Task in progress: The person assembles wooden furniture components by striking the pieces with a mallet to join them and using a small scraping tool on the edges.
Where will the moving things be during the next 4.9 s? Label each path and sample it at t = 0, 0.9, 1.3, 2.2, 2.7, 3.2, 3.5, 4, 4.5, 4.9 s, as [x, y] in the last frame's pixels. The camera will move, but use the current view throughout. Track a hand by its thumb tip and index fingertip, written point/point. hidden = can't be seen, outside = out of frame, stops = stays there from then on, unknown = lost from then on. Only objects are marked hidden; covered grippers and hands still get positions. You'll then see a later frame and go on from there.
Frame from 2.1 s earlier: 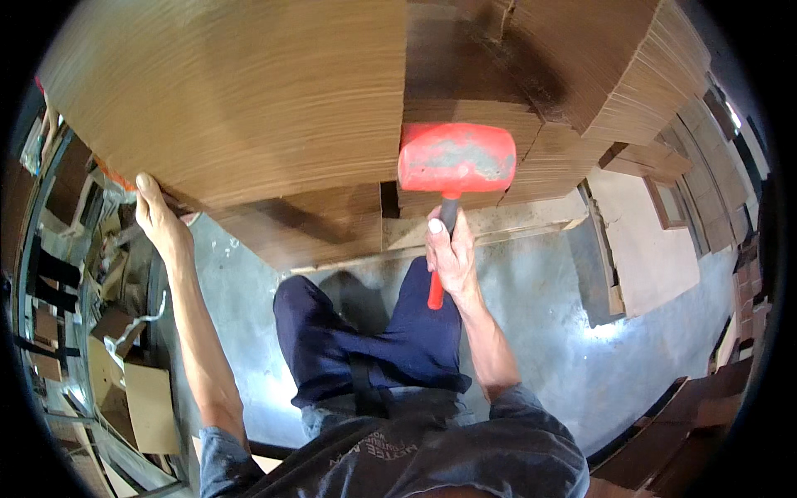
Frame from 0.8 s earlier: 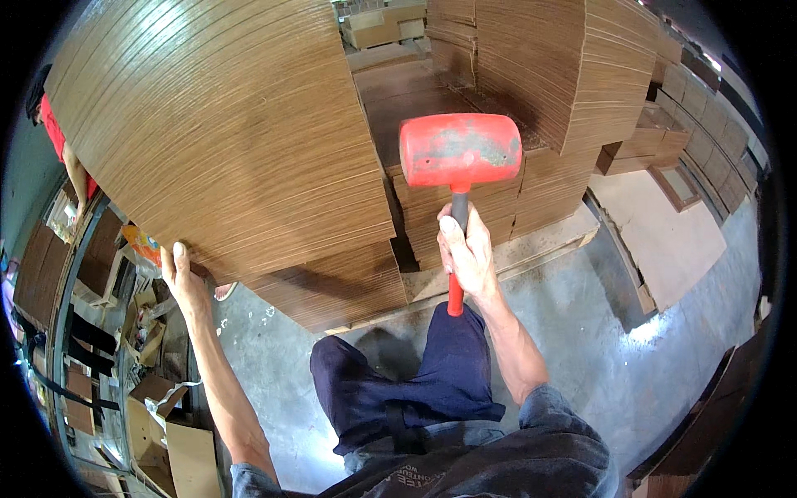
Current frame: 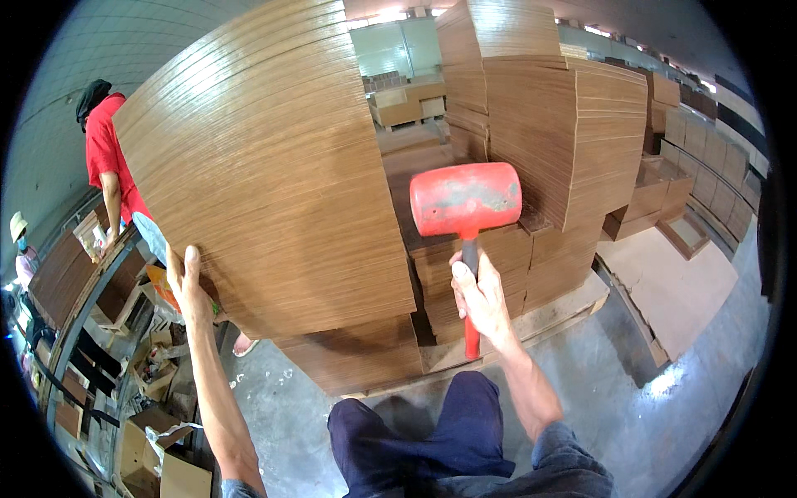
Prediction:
red rubber mallet: [467, 214] [459, 135] [440, 86] [423, 27] [440, 61] [454, 151] [464, 183] [468, 230] [458, 260] [460, 299]
left hand: [192, 249]/[183, 228] [162, 198]/[163, 181] [145, 162]/[150, 145] [134, 145]/[143, 129] [148, 170]/[153, 153] [169, 219]/[179, 205] [188, 246]/[193, 232] [210, 285]/[216, 272] [217, 296]/[222, 285] [229, 309]/[234, 298]
right hand: [459, 263]/[455, 266] [454, 195]/[449, 202] [441, 143]/[448, 163] [426, 84]/[426, 101] [434, 126]/[434, 137] [442, 212]/[441, 217] [448, 238]/[445, 239] [450, 280]/[450, 279] [446, 304]/[447, 302] [451, 336]/[450, 335]

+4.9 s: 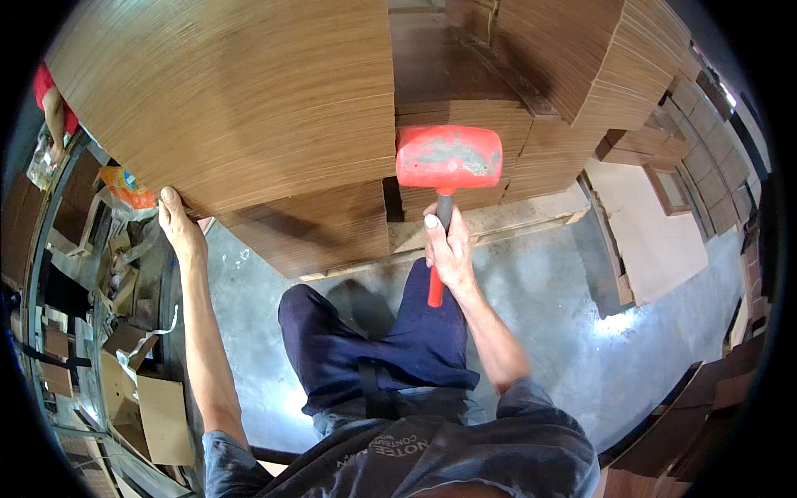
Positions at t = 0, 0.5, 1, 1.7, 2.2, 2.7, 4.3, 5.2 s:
red rubber mallet: [447, 172] [446, 261] [404, 238] [400, 230] [404, 208] [425, 187] [297, 281] [274, 291]
left hand: [164, 189]/[173, 176] [164, 193]/[175, 178] [168, 193]/[181, 179] [169, 194]/[180, 179] [170, 195]/[182, 181] [174, 191]/[189, 182] [270, 271]/[264, 257] [273, 303]/[271, 293]
right hand: [433, 215]/[430, 214] [392, 284]/[398, 266] [361, 278]/[368, 277] [361, 278]/[365, 275] [357, 256]/[360, 245] [362, 234]/[369, 216] [307, 331]/[299, 295] [286, 327]/[278, 303]

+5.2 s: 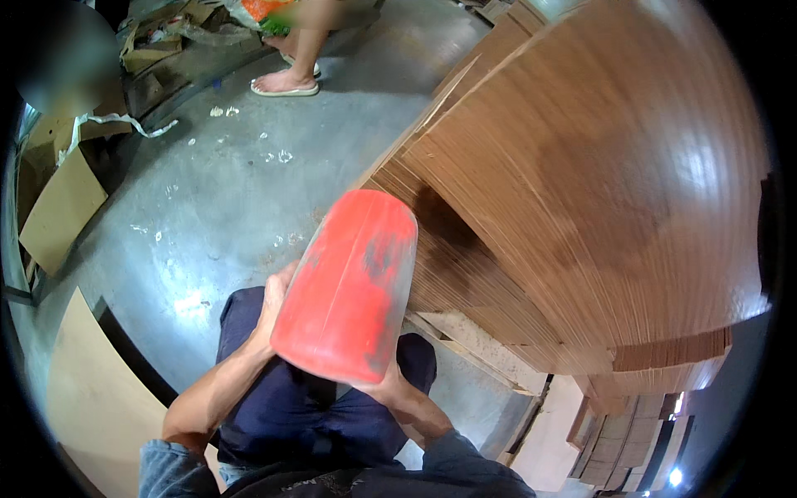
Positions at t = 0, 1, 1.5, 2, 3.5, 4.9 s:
red rubber mallet: [346, 289] [243, 445] [324, 485] [464, 349] [340, 103] outside
left hand: [321, 287]/[320, 266] [275, 438]/[288, 443] [349, 490]/[388, 488] [540, 329]/[541, 321] [335, 114]/[301, 178] outside/[354, 62]
right hand: [325, 336]/[338, 304] outside unknown

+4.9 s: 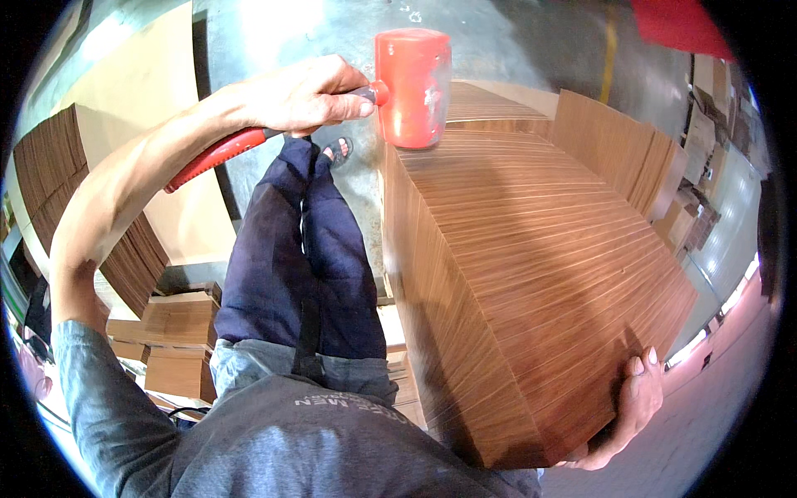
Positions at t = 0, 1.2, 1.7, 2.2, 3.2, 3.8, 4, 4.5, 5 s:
red rubber mallet: [397, 92] [369, 79] [367, 83] [363, 92] [294, 200] [258, 206] [270, 192] [359, 334] [395, 341]
left hand: [374, 110]/[357, 119] [354, 91]/[340, 97] [354, 96]/[342, 102] [354, 102]/[338, 111] [299, 224]/[306, 231] [272, 252]/[264, 239] [293, 242]/[291, 223] [379, 328]/[375, 310] [385, 335]/[371, 319]

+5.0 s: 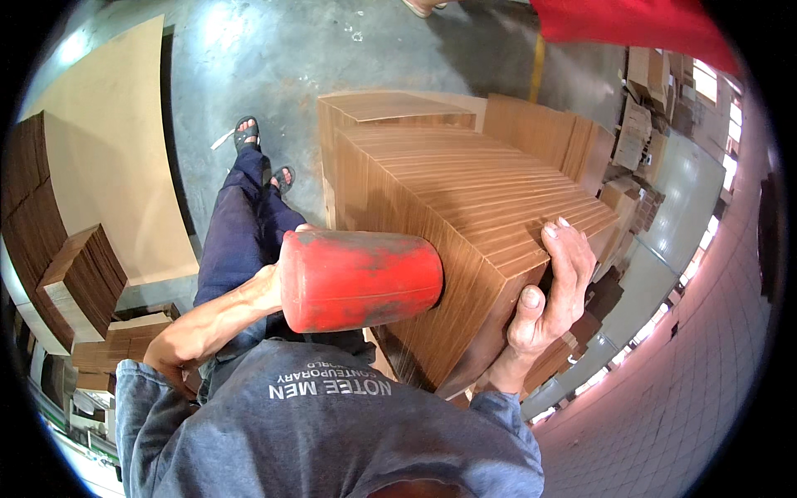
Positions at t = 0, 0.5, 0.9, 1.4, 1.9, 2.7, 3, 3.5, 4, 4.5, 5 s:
red rubber mallet: [359, 280] [353, 316] [344, 294] [333, 267] [289, 245] [297, 219] [292, 220] [257, 215] [248, 184] [160, 214] [142, 197]
left hand: [350, 274]/[336, 263] [351, 287]/[328, 277] [350, 274]/[337, 274] [326, 257]/[326, 255] [287, 238]/[293, 232] [284, 216]/[291, 204] [280, 221]/[289, 205] [263, 218]/[272, 203] [245, 194]/[245, 184] [162, 235]/[157, 240] [139, 219]/[137, 226]
right hand: [523, 290]/[547, 231] [523, 289]/[542, 232] [526, 289]/[545, 233] [527, 291]/[545, 233] [532, 300]/[540, 255] [536, 319]/[554, 263] [536, 316]/[552, 262] [537, 322]/[540, 269] [521, 309]/[531, 261] [516, 264]/[550, 226] [529, 253]/[559, 226]

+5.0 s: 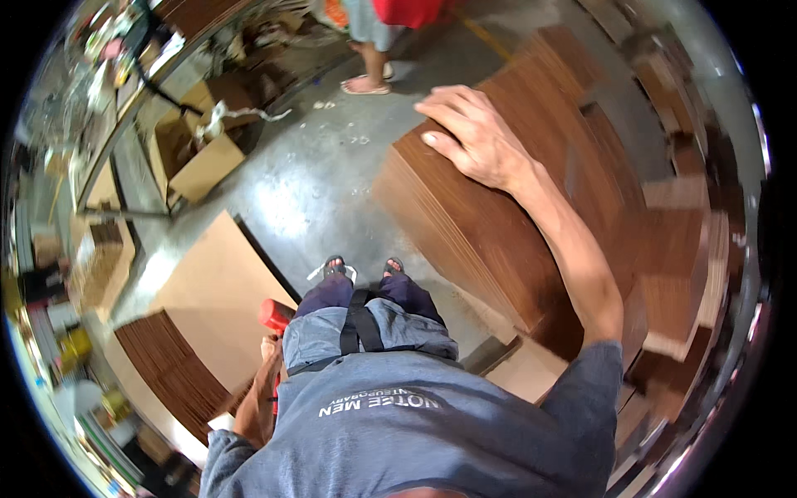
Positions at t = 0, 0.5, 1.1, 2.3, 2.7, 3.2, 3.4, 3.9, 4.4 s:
red rubber mallet: [276, 320] [259, 286] [416, 306] [427, 326] [448, 316] [433, 311] [433, 303] [421, 289] [423, 294]
left hand: [281, 335]/[281, 342] [265, 288]/[261, 290] [383, 325]/[393, 310] [549, 286]/[553, 272] [551, 286]/[548, 267] [553, 286]/[546, 263] [556, 291]/[548, 261] [562, 294]/[551, 265] [561, 293]/[552, 266]
right hand: [428, 136]/[425, 109] [361, 321]/[368, 303] [417, 327]/[402, 317] [422, 332]/[423, 325] [446, 315]/[445, 305] [433, 306]/[433, 301] [432, 300]/[430, 296] [421, 282]/[419, 284] [422, 286]/[421, 289]

